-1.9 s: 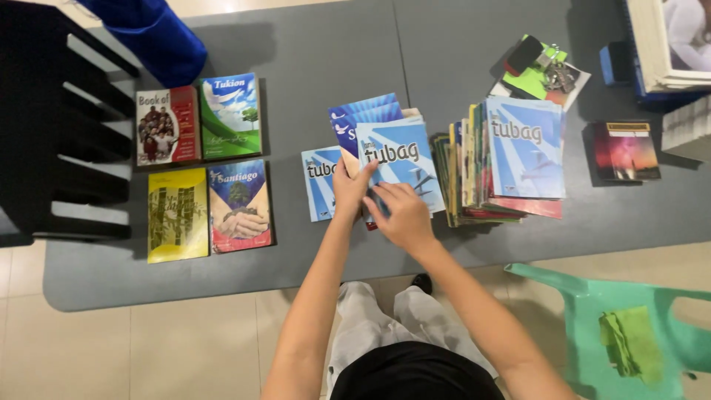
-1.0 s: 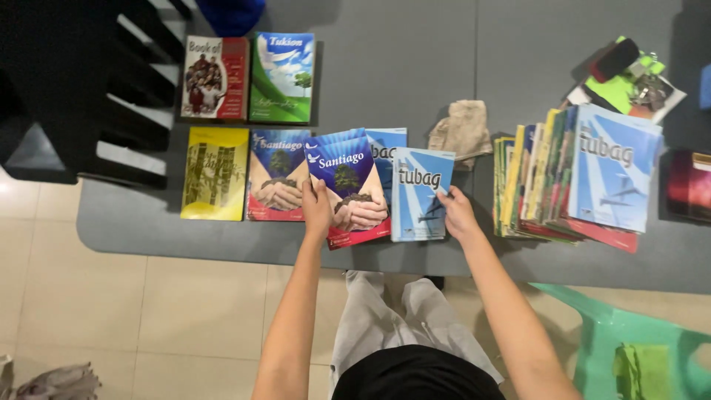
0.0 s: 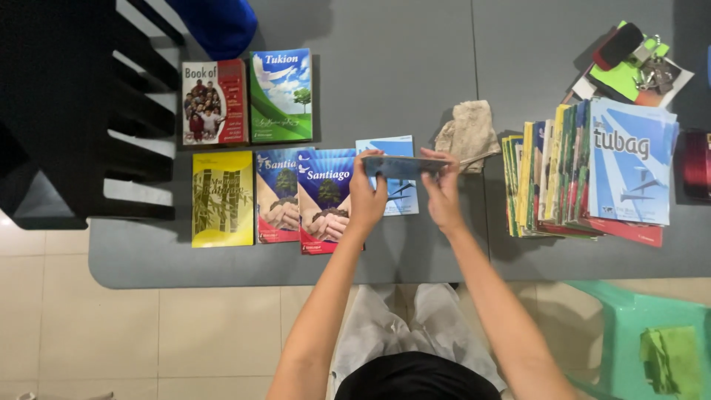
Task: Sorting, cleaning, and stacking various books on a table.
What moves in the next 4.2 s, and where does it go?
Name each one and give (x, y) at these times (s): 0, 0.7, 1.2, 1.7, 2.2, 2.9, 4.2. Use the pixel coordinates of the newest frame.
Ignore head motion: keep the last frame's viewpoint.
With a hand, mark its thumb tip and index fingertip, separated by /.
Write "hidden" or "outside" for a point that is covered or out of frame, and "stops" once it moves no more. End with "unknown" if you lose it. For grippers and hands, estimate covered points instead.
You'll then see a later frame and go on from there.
blue Tubag booklet bunch: (403, 167) (392, 178) (401, 180) (404, 178) (397, 177) (405, 143) (405, 143)
Santiago booklet bunch: (328, 201) (328, 201) (328, 201) (328, 201) (328, 201) (320, 203) (333, 170)
blue Tubag booklet stack: (387, 183) (387, 183) (395, 175) (410, 174) (406, 166) hidden hidden
left hand: (380, 172)/(374, 151) (382, 184)/(361, 167) (387, 187)/(362, 174) (391, 182)/(371, 170) (378, 183)/(373, 167) (310, 199)/(281, 188) (313, 189)/(299, 174)
right hand: (424, 173)/(432, 156) (411, 184)/(431, 166) (412, 183)/(427, 170) (413, 181)/(420, 165) (413, 184)/(420, 166) (397, 160)/(412, 138) (362, 190)/(379, 172)

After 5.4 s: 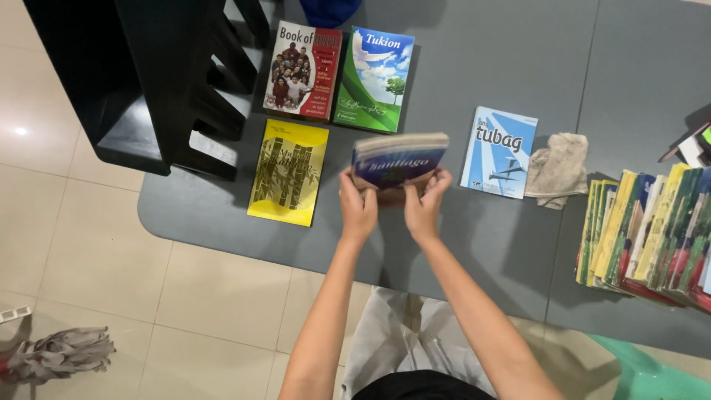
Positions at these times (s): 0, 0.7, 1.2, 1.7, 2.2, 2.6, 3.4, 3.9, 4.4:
Santiago booklet bunch: (398, 164) (391, 163) (367, 194) (363, 184) (357, 190) (356, 199) stops
blue Tubag booklet bunch: outside outside outside outside outside outside (683, 239) (666, 231) (572, 237)
left hand: (369, 189)/(354, 169) (359, 182)/(342, 158) (353, 207)/(330, 184) (347, 188)/(328, 179) (409, 177)/(384, 148) (574, 212)/(571, 182) (677, 226)/(664, 210) (666, 220)/(656, 212) (574, 242)/(566, 227)
right hand: (409, 182)/(428, 169) (412, 181)/(421, 161) (384, 204)/(396, 189) (381, 195)/(390, 180) (446, 195)/(455, 179) (703, 241)/outside outside outside (621, 258)/(629, 242)

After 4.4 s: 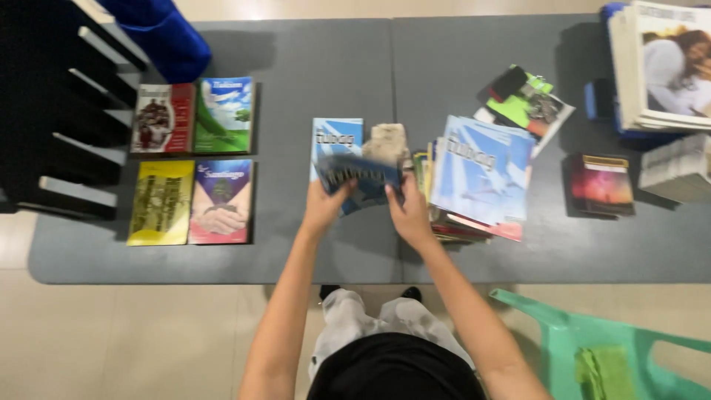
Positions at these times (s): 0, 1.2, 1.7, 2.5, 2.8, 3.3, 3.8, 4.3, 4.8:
blue Tubag booklet bunch: (358, 181) (333, 158) (323, 173) (315, 182) (316, 189) stops
blue Tubag booklet bunch: (484, 172) (484, 172) (484, 172) (484, 172) (484, 172) (433, 157) (434, 159) (420, 146) (328, 168)
left hand: (355, 184)/(351, 174) (326, 174)/(313, 167) (315, 172)/(310, 167) (326, 179)/(307, 156) (407, 153)/(405, 153) (422, 147)/(418, 146) (427, 155)/(423, 151) (410, 148)/(407, 141) (323, 172)/(317, 164)
right hand: (389, 187)/(394, 174) (346, 165)/(360, 145) (340, 174)/(341, 161) (372, 171)/(373, 158) (469, 163)/(489, 155) (482, 177)/(493, 168) (485, 180)/(488, 169) (493, 171)/(498, 164) (350, 175)/(351, 164)

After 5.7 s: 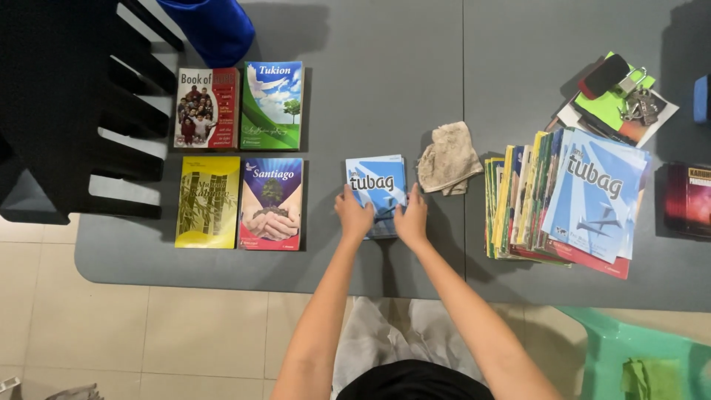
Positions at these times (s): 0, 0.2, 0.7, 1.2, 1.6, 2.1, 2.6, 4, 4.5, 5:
blue Tubag booklet bunch: (375, 196) (384, 204) (389, 196) (368, 188) (357, 190) stops
blue Tubag booklet bunch: (595, 197) (595, 197) (595, 197) (595, 197) (595, 197) (595, 197) (562, 193) (456, 182) (445, 195) (395, 183)
left hand: (368, 204)/(346, 184) (370, 205)/(351, 195) (366, 202)/(355, 182) (343, 197)/(335, 182) (347, 190)/(318, 179) (514, 174)/(504, 157) (543, 175)/(527, 172) (435, 192)/(425, 169) (415, 211)/(406, 193) (369, 196)/(359, 178)
right hand: (398, 206)/(416, 182) (401, 207)/(410, 197) (404, 203)/(414, 182) (390, 198)/(394, 183) (391, 198)/(401, 181) (597, 192)/(615, 178) (612, 211)/(626, 194) (473, 209)/(480, 185) (459, 210)/(474, 196) (419, 196)/(424, 177)

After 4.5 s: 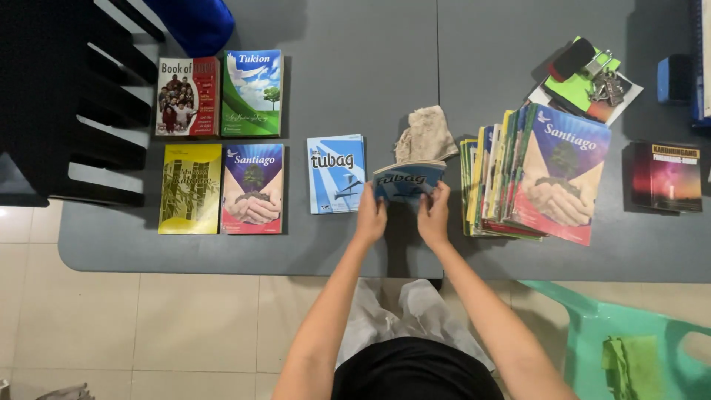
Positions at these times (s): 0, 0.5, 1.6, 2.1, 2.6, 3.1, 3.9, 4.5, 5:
blue Tubag booklet bunch: (408, 181) (359, 170) (338, 163) (344, 177) (343, 183) (352, 161) (317, 92) (306, 100) (306, 100)
Santiago and Tukion booklet bunch: (561, 174) (561, 174) (561, 174) (561, 174) (561, 174) (561, 174) (561, 174) (561, 174) (508, 174)
left hand: (380, 198)/(372, 180) (335, 184)/(325, 166) (319, 175)/(304, 153) (326, 196)/(309, 171) (319, 199)/(313, 179) (318, 185)/(308, 169) (299, 127)/(291, 112) (337, 119)/(329, 92) (473, 161)/(465, 152)
right hand: (421, 195)/(435, 181) (383, 183)/(388, 164) (353, 174)/(370, 158) (358, 192)/(371, 177) (361, 196)/(369, 184) (365, 186)/(375, 170) (338, 122)/(345, 107) (369, 105)/(379, 89) (529, 173)/(556, 149)

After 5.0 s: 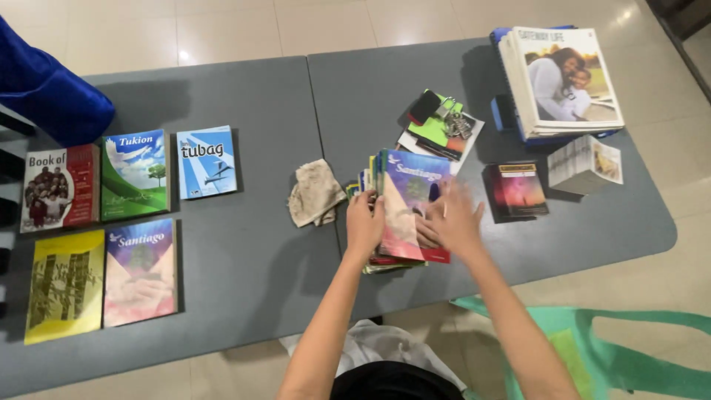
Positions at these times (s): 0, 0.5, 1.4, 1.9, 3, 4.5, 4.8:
Santiago and Tukion booklet bunch: (416, 206) (384, 215) (378, 214) (386, 211) (383, 211) (296, 229) (256, 247)
left hand: (380, 199)/(373, 192) (362, 214)/(355, 211) (363, 218)/(360, 211) (368, 218)/(366, 209) (367, 226)/(363, 211) (271, 259)/(262, 244) (236, 272)/(222, 261)
right hand: (430, 203)/(447, 178) (420, 222)/(448, 197) (433, 224)/(443, 198) (436, 220)/(431, 202) (431, 223)/(445, 201) (314, 243)/(326, 217) (272, 255)/(279, 227)

